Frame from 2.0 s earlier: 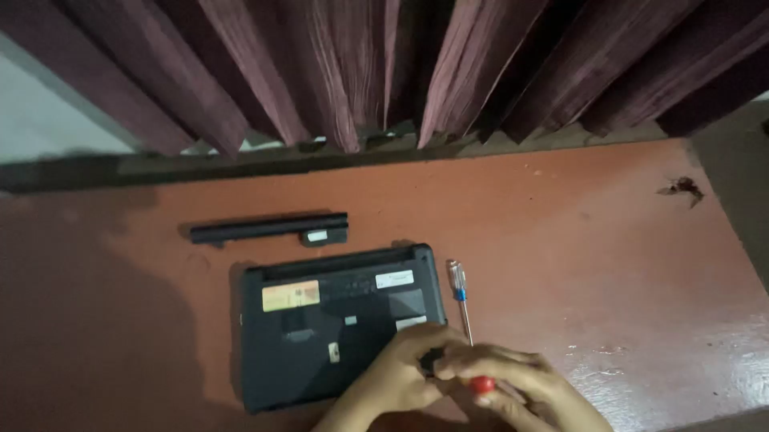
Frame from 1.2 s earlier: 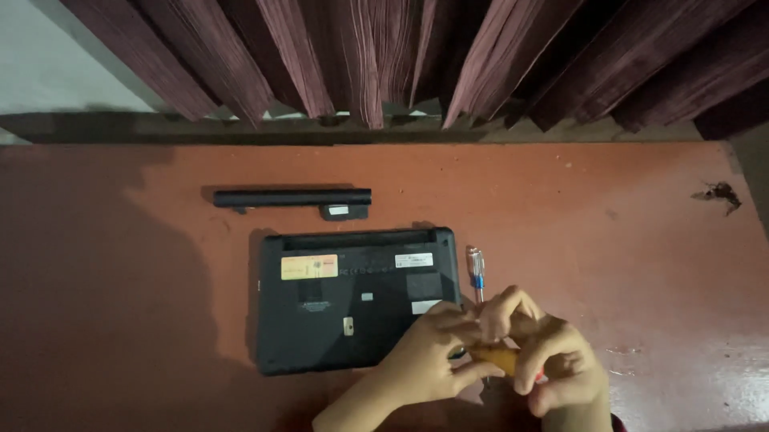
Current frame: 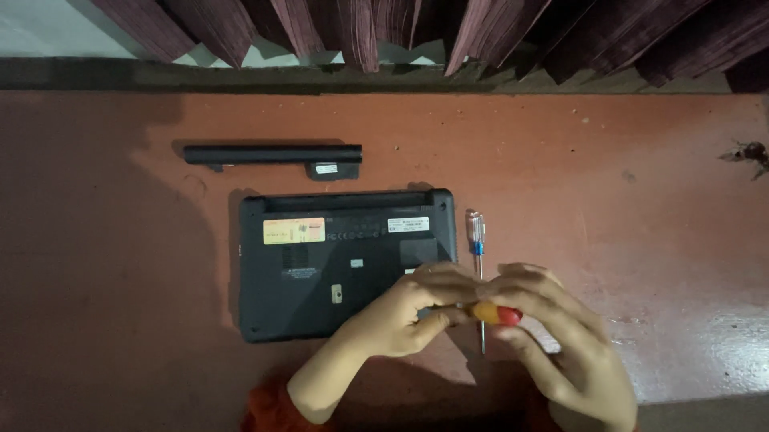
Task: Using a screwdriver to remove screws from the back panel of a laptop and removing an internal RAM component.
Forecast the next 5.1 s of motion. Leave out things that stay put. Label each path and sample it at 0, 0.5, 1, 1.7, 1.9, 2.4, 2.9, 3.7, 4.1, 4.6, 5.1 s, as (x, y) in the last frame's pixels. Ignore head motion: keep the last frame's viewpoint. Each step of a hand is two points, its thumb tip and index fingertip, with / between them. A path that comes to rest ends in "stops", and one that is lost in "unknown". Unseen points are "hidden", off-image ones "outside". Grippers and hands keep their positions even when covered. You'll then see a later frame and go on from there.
yellow screwdriver with red cap: (485, 312) (474, 318) (486, 316) (477, 321) (477, 322) (477, 319) (480, 333) (497, 328) (507, 322) (511, 341) (531, 345)
left hand: (471, 321)/(491, 301) (480, 330)/(492, 304) (465, 320)/(494, 310) (478, 333)/(485, 311) (473, 326)/(491, 311) (478, 329)/(484, 311) (487, 341)/(481, 316) (496, 342)/(492, 307) (483, 339)/(506, 313) (454, 336)/(459, 298) (457, 322)/(457, 307)
right hand: (497, 334)/(481, 302) (490, 343)/(487, 313) (506, 337)/(495, 311) (488, 344)/(490, 314) (500, 343)/(478, 306) (494, 346)/(483, 305) (481, 344)/(482, 320) (495, 346)/(512, 314) (507, 333)/(515, 304) (498, 341)/(520, 330) (518, 346)/(560, 348)

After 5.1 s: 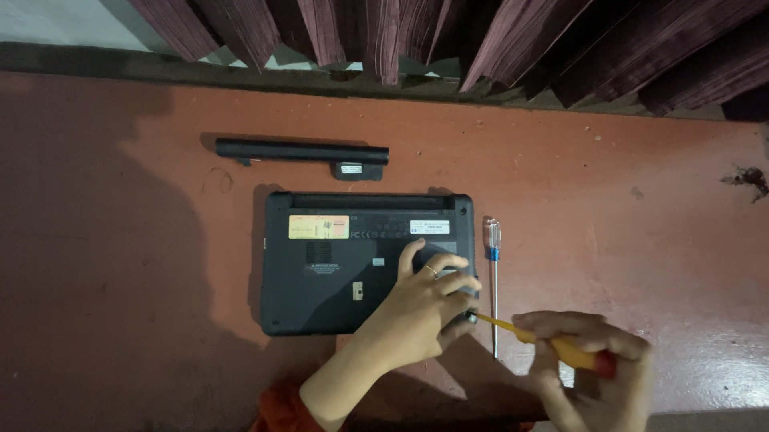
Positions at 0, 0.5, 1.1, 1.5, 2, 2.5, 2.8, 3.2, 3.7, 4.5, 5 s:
yellow screwdriver with red cap: (553, 344) (535, 330) (439, 351) (360, 362) (319, 352) (257, 349) (237, 341) (242, 349) (240, 347) (236, 331) (244, 334)
left hand: (471, 325)/(471, 310) (364, 254)/(358, 258) (276, 264)/(282, 232) (278, 280)/(291, 221) (274, 283)/(293, 223) (279, 285)/(292, 229) (281, 286)/(292, 230) (233, 301)/(262, 274) (253, 358)/(266, 341) (246, 348)/(268, 323) (250, 345)/(271, 321)
right hand: (539, 346)/(583, 348) (538, 324)/(587, 322) (458, 358)/(433, 338) (363, 382)/(346, 350) (317, 379)/(312, 355) (249, 355)/(246, 344) (240, 364)/(229, 361) (250, 389)/(230, 384) (221, 385)/(170, 350) (222, 382)/(184, 354) (237, 354)/(192, 327)

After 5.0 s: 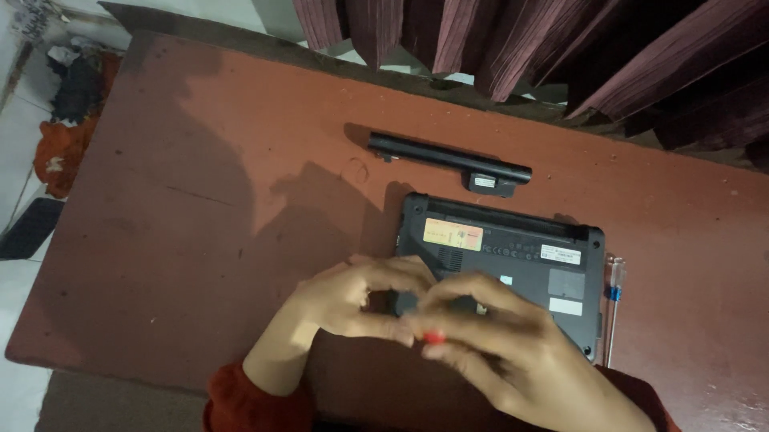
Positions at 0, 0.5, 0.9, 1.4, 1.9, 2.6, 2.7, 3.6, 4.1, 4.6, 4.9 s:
yellow screwdriver with red cap: (425, 334) (426, 327) (426, 327) (422, 330) (421, 318) (427, 312) (432, 327) (481, 331) (630, 313) (727, 284) (741, 314)
left hand: (417, 344)/(432, 323) (415, 340)/(429, 323) (416, 336)/(428, 328) (421, 346)/(429, 319) (419, 335)/(430, 315) (424, 333)/(437, 315) (433, 341)/(423, 314) (392, 333)/(389, 308) (424, 324)/(424, 323) (577, 268)/(569, 266) (570, 278)/(590, 274)
right hand: (431, 354)/(402, 320) (432, 363)/(405, 310) (438, 345)/(410, 310) (427, 369)/(396, 327) (434, 356)/(407, 331) (441, 334)/(424, 288) (426, 344)/(415, 307) (493, 343)/(503, 345) (646, 323)/(678, 317) (749, 282)/outside (720, 321)/outside

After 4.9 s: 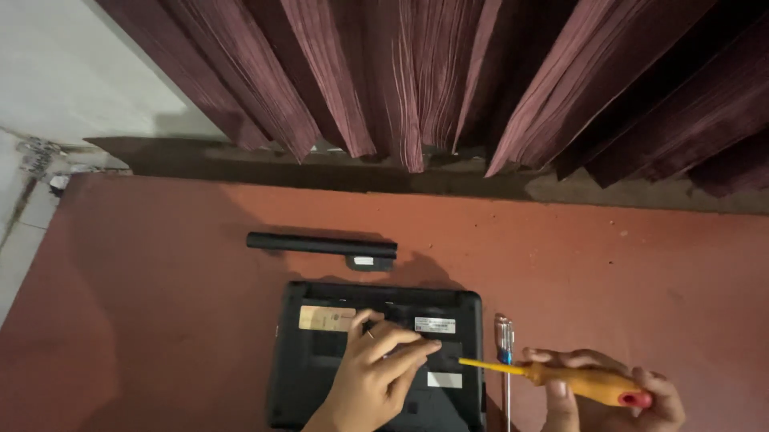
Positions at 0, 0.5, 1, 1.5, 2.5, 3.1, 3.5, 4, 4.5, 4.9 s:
yellow screwdriver with red cap: (559, 378) (540, 381) (538, 385) (554, 389) outside outside outside outside outside outside
left hand: (421, 351)/(439, 344) (426, 356)/(429, 350) (423, 358)/(433, 355) (451, 410)/(443, 342) outside/(459, 391) outside/(476, 374) outside outside outside outside
right hand: (551, 385)/(628, 366) (589, 379)/(564, 369) (563, 384)/(579, 374) (544, 377)/(578, 369) outside outside outside outside outside outside

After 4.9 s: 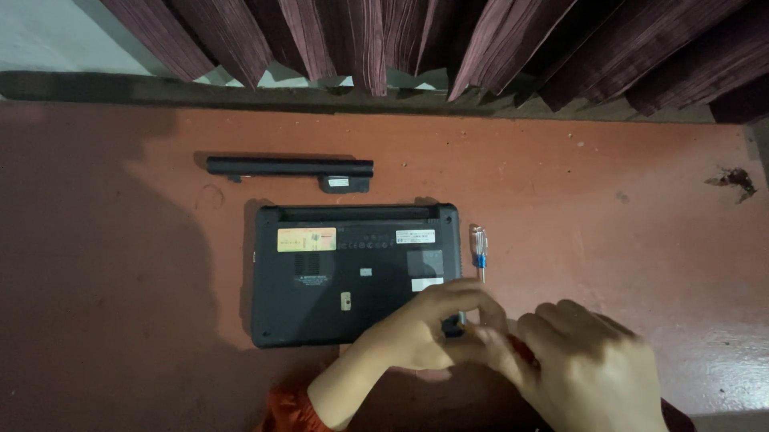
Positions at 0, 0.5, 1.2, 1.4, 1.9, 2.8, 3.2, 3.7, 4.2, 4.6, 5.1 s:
yellow screwdriver with red cap: (502, 341) (496, 336) (495, 337) (500, 335) (496, 341) (493, 338) (492, 337) (493, 343) (475, 333) (485, 341) (507, 315)
left hand: (500, 353)/(503, 332) (492, 376)/(525, 308) (490, 356)/(522, 313) (498, 364)/(504, 327) (480, 342)/(512, 320) (488, 364)/(502, 330) (477, 337)/(510, 337) (490, 354)/(496, 346) (468, 334)/(492, 335) (409, 302)/(423, 272) (342, 270)/(347, 267)
right hand: (483, 336)/(531, 350) (513, 357)/(507, 321) (521, 373)/(503, 331) (497, 350)/(533, 339) (512, 366)/(491, 332) (479, 357)/(506, 337) (512, 373)/(481, 344) (478, 346)/(506, 351) (489, 395)/(472, 335) (478, 351)/(477, 337) (486, 302)/(500, 312)

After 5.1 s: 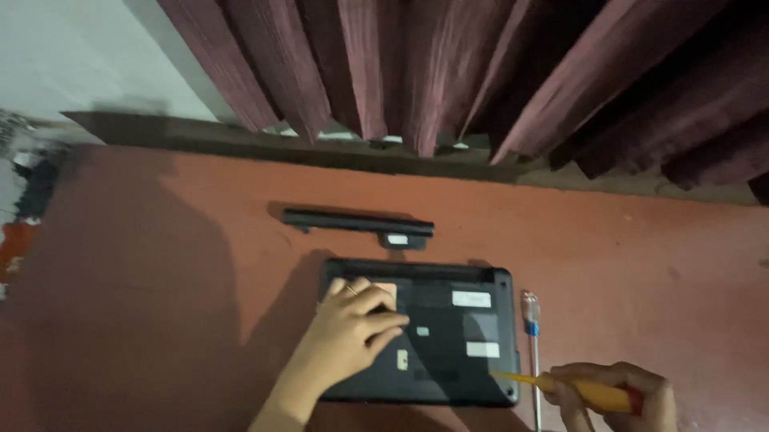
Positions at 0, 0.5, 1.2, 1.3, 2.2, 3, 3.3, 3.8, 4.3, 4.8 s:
yellow screwdriver with red cap: (571, 389) (496, 345) (490, 356) (486, 357) (421, 365) (347, 391) (327, 392) (298, 410) (322, 376) hidden
left hand: (401, 326)/(405, 323) (393, 312)/(397, 318) (370, 316)/(383, 321) (367, 316)/(379, 318) (323, 310)/(318, 290) (340, 342)/(318, 321) (340, 339)/(322, 318) (326, 340)/(325, 312) (303, 419)/(327, 372) (327, 394)/(333, 400)
right hand: (549, 373)/(563, 385) (505, 339)/(543, 345) (491, 349)/(521, 357) (480, 358)/(483, 352) (415, 371)/(463, 356) (336, 403)/(370, 424) (315, 415)/(334, 418) outside/(284, 403) (284, 393)/(342, 363) outside/(266, 410)

